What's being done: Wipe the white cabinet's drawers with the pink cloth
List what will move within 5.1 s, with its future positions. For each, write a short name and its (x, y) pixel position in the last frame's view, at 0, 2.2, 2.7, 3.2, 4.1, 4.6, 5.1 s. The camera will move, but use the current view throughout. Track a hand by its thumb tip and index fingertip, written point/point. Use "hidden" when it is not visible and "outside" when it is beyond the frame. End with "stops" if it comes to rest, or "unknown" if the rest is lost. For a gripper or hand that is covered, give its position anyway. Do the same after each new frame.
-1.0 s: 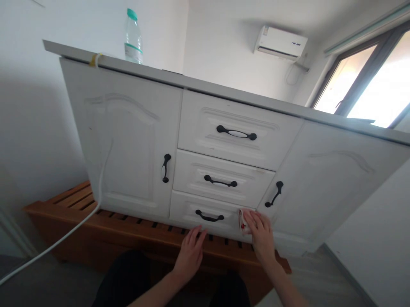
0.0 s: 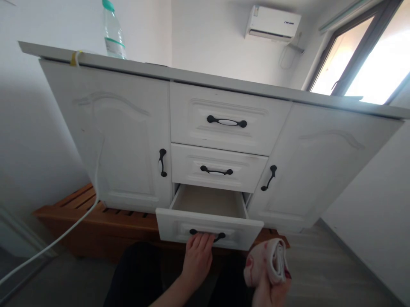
pink patterned cloth: (266, 262) (188, 203) (210, 200) (229, 197) (227, 209) (203, 206) (184, 210)
white drawer with black handle: (208, 222) hidden hidden (204, 231) (204, 235) (204, 239) (206, 245)
right hand: (263, 261)/(278, 253) (178, 218)/(176, 222) unknown

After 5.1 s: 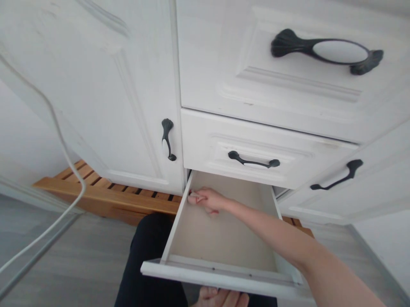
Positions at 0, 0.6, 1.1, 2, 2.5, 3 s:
pink patterned cloth: (199, 200) (218, 178) (211, 250) (226, 241) (244, 201) hidden
left hand: (239, 290)/(241, 293) (236, 294)/(242, 297) (235, 297)/(242, 297) (235, 302)/(244, 297) outside/(244, 300) (228, 304)/(243, 301)
right hand: (197, 205)/(196, 205) (220, 179)/(214, 178) (219, 251)/(214, 249) (232, 238)/(224, 232) (249, 206)/(244, 200) unknown

